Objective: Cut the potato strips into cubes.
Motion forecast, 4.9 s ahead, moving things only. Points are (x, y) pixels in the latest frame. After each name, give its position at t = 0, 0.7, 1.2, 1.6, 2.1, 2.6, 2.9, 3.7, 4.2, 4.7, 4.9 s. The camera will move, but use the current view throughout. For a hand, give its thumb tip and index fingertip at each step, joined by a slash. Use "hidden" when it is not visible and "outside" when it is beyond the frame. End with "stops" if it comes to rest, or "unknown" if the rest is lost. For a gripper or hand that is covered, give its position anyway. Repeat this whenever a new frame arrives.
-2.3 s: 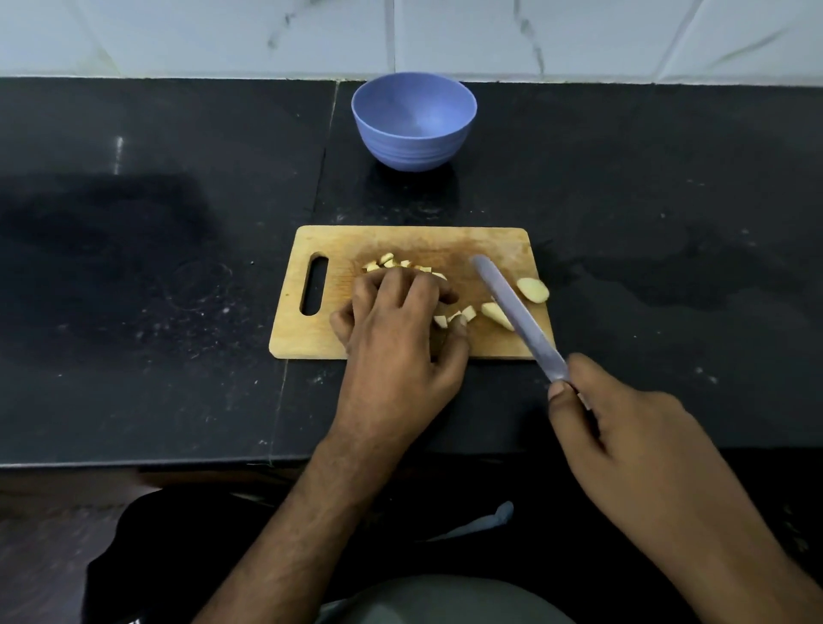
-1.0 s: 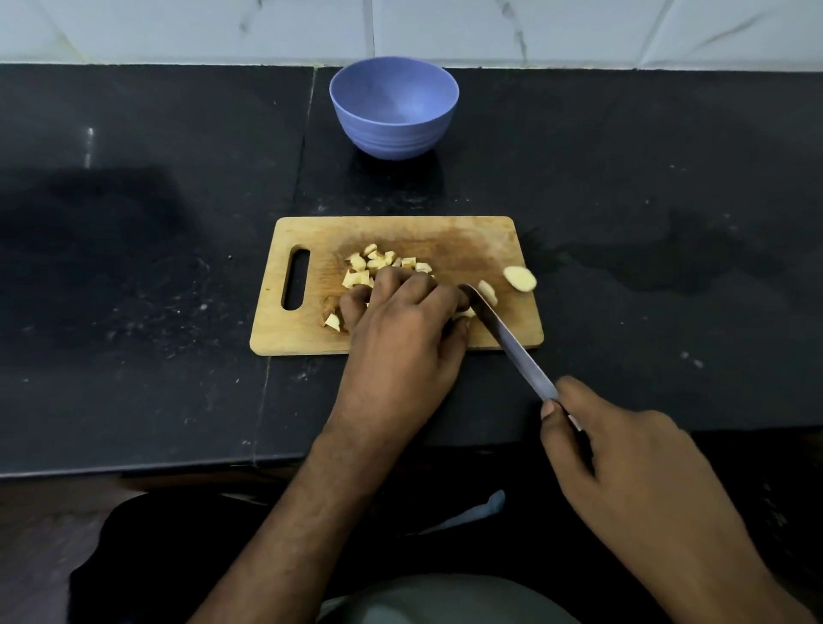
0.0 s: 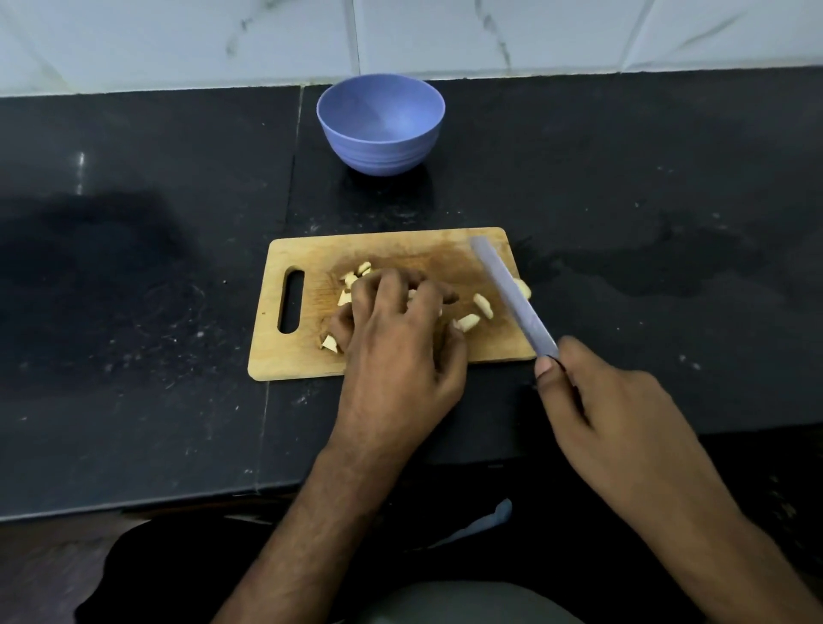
kitchen knife with black handle: (539, 336) (547, 336) (533, 381) (534, 374) (533, 330) (553, 322) (571, 320) (545, 340) (545, 369) (530, 351) (537, 344)
pile of potato cubes: (358, 286) (358, 286) (358, 286) (358, 286) (358, 286) (345, 318) (371, 295) stops
oval potato slice: (523, 289) (523, 289) (523, 289) (523, 289) (523, 289) (523, 289) (523, 289) (490, 308) stops
left hand: (456, 324)/(451, 300) (472, 312)/(486, 282) (468, 313)/(470, 301) (472, 319)/(472, 307) (461, 308)/(454, 307) (422, 292)/(424, 283) (489, 288)/(483, 278) (503, 319)/(490, 286) (495, 321)/(491, 299) (496, 322)/(488, 297) (498, 323)/(486, 293)
right hand: (538, 363)/(568, 398) (545, 357)/(572, 391) (537, 397)/(551, 417) (542, 398)/(550, 408) (537, 355)/(555, 386) (555, 345)/(567, 386) (572, 342)/(574, 382) (543, 364)/(567, 393) (549, 388)/(561, 410) (538, 363)/(550, 386) (539, 363)/(561, 395)

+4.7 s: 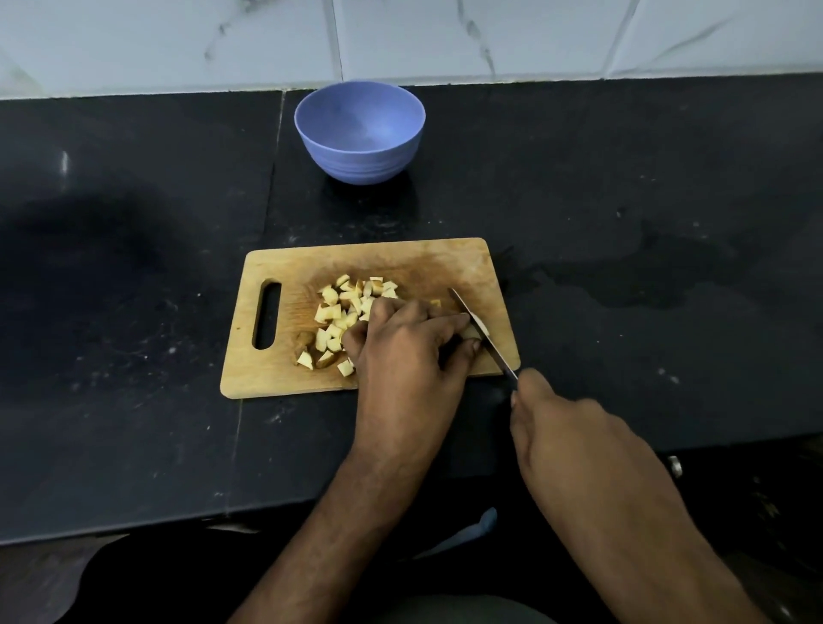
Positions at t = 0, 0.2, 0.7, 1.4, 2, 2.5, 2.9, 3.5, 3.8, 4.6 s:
kitchen knife with black handle: (507, 368) (514, 361) (521, 393) (509, 392) (521, 364) (504, 413) (491, 395) (522, 362) (520, 364) (516, 371)
left hand: (475, 336)/(467, 311) (476, 338)/(465, 307) (476, 341)/(467, 307) (467, 337)/(468, 317) (468, 340)/(464, 324) (443, 351)/(451, 334) (429, 350)/(435, 331) (462, 336)/(464, 299) (426, 334)/(428, 301) (443, 329)/(443, 316)
right hand: (514, 380)/(527, 404) (515, 381)/(537, 414) (531, 414)/(542, 437) (506, 413)/(528, 434) (524, 394)/(540, 436) (515, 438)/(528, 459) (501, 413)/(520, 444) (526, 387)/(539, 424) (522, 389)/(537, 422) (516, 401)/(538, 432)

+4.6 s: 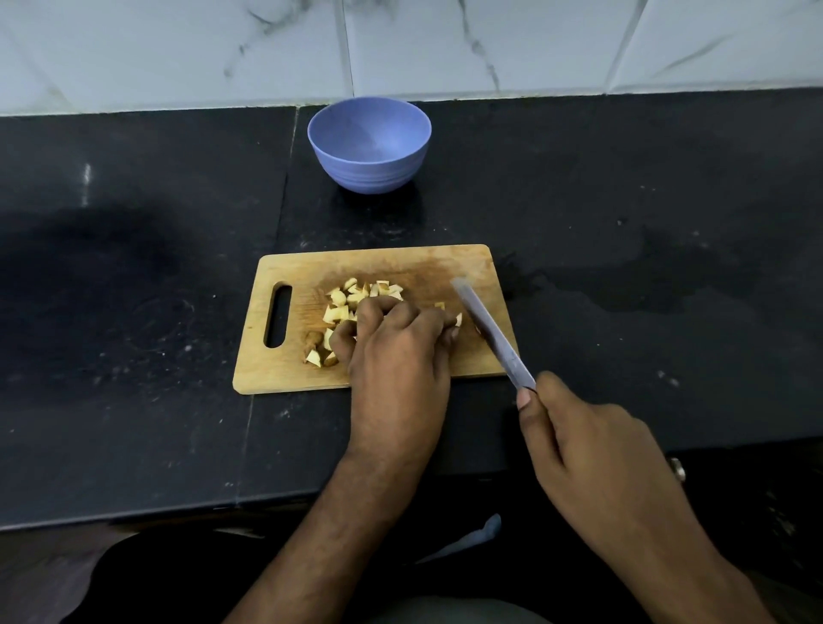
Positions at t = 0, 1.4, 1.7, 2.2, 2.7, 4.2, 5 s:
kitchen knife with black handle: (516, 369) (539, 365) (538, 367) (529, 398) (529, 373) (482, 310) (491, 318)
pile of potato cubes: (345, 310) (345, 310) (345, 310) (345, 310) (345, 310) (372, 305) (350, 292)
left hand: (446, 329)/(447, 317) (455, 324)/(458, 299) (473, 328)/(481, 301) (466, 327)/(468, 319) (453, 327)/(453, 316) (380, 298)/(327, 262) (287, 234)/(357, 224)
right hand: (516, 398)/(537, 428) (540, 388)/(561, 431) (538, 389)/(559, 431) (535, 417)/(553, 443) (534, 394)/(553, 431) (488, 336)/(504, 299) (356, 311)/(359, 261)

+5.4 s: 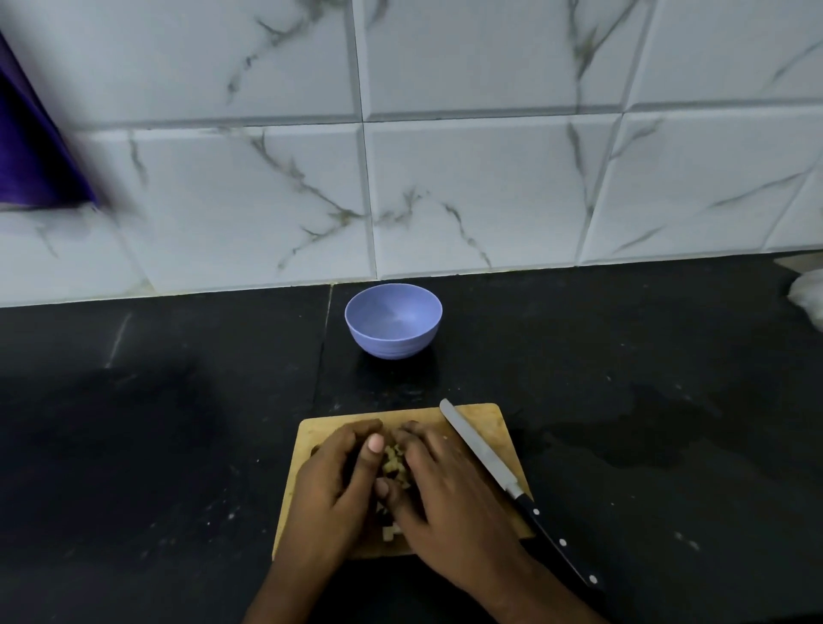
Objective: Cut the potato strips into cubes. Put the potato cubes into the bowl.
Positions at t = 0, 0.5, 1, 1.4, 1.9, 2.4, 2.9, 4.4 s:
pile of potato cubes: (393, 468) (396, 472) (392, 467) (390, 478) (391, 476) (404, 474) (406, 475) (388, 305)
left hand: (375, 437)/(388, 428) (373, 451)/(384, 411) (412, 478)/(396, 414) (425, 507)/(403, 428) (416, 523)/(388, 428) (392, 487)/(405, 438) (406, 484)/(413, 439) (374, 317)/(392, 326)
right hand: (379, 476)/(386, 426) (380, 502)/(384, 416) (399, 467)/(383, 428) (399, 451)/(388, 427) (405, 457)/(396, 422) (406, 507)/(400, 423) (414, 493)/(407, 444) (404, 320)/(386, 306)

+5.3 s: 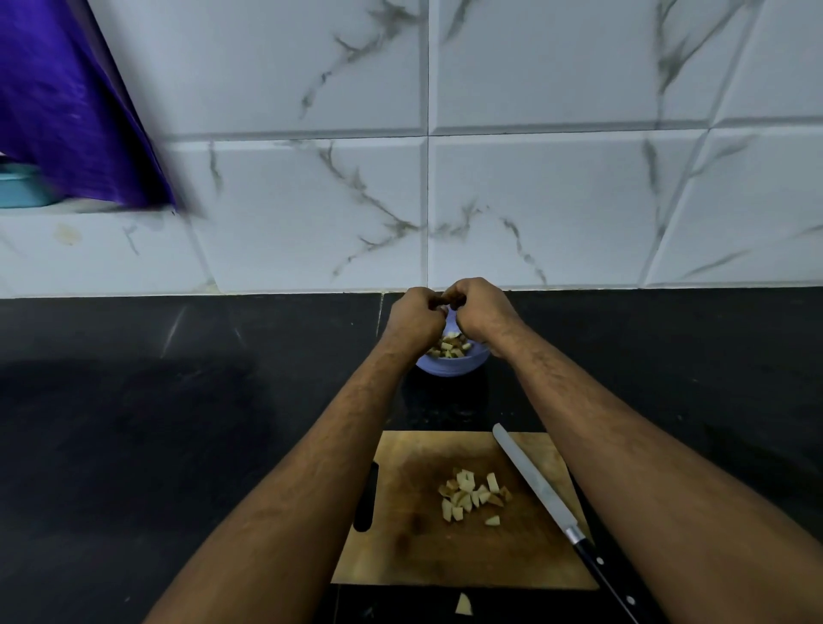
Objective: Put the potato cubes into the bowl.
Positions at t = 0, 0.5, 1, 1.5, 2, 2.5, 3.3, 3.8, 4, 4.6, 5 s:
blue plastic bowl: (451, 346) (447, 336) (401, 403) (384, 427) (388, 415) stops
small handful of potato cubes: (471, 495) (471, 495) (471, 495) (471, 495) (471, 495) (449, 511) (486, 518) (483, 493) (486, 493) (501, 512) (492, 531)
left hand: (439, 309)/(444, 300) (425, 363)/(432, 363) (366, 449)/(382, 440) (378, 495)/(373, 458) (480, 602)/(465, 570) (462, 593)/(467, 580) (432, 519)/(453, 503) (462, 516)/(480, 466) (471, 516)/(485, 483) (456, 518)/(477, 500) (422, 447)/(438, 423)
right hand: (468, 310)/(445, 300) (452, 372)/(451, 370) (421, 437)/(404, 445) (420, 478)/(403, 442) (476, 509)/(476, 477) (445, 525)/(424, 493) (493, 486)/(480, 477) (499, 550)/(466, 500) (498, 543)/(472, 509) (504, 489)/(490, 473) (481, 434)/(465, 420)

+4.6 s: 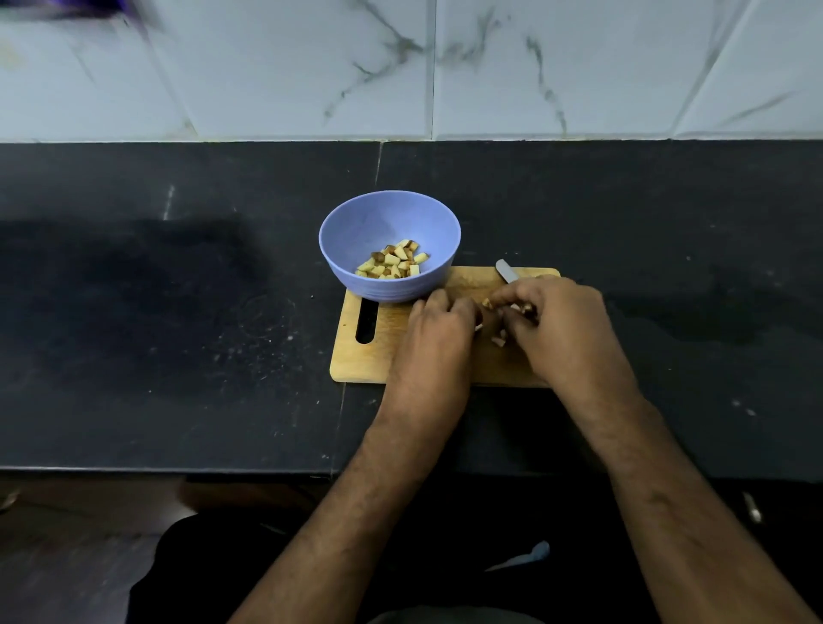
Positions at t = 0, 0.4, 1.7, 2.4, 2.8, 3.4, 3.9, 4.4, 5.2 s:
blue plastic bowl: (390, 244) (390, 244) (390, 244) (390, 244) (390, 244) (390, 244) (390, 244) (390, 244) (440, 264)
small handful of potato cubes: (502, 319) (491, 330) (480, 326) (420, 244) hidden hidden hidden hidden hidden
left hand: (456, 330)/(477, 315) (425, 249)/(443, 227) (469, 321)/(471, 324) (405, 242)/(416, 233) (410, 253)/(420, 234) (417, 256)/(407, 229) (437, 276)/(433, 251) (390, 262)/(368, 223) (374, 261)/(382, 248)
right hand: (505, 305)/(492, 293) (487, 237)/(471, 226) (503, 344)/(479, 331) (461, 235)/(446, 224) (462, 212)/(447, 215) (462, 214)/(440, 199) (511, 335)/(496, 335) (435, 229)/(406, 208) (484, 309)/(499, 247)

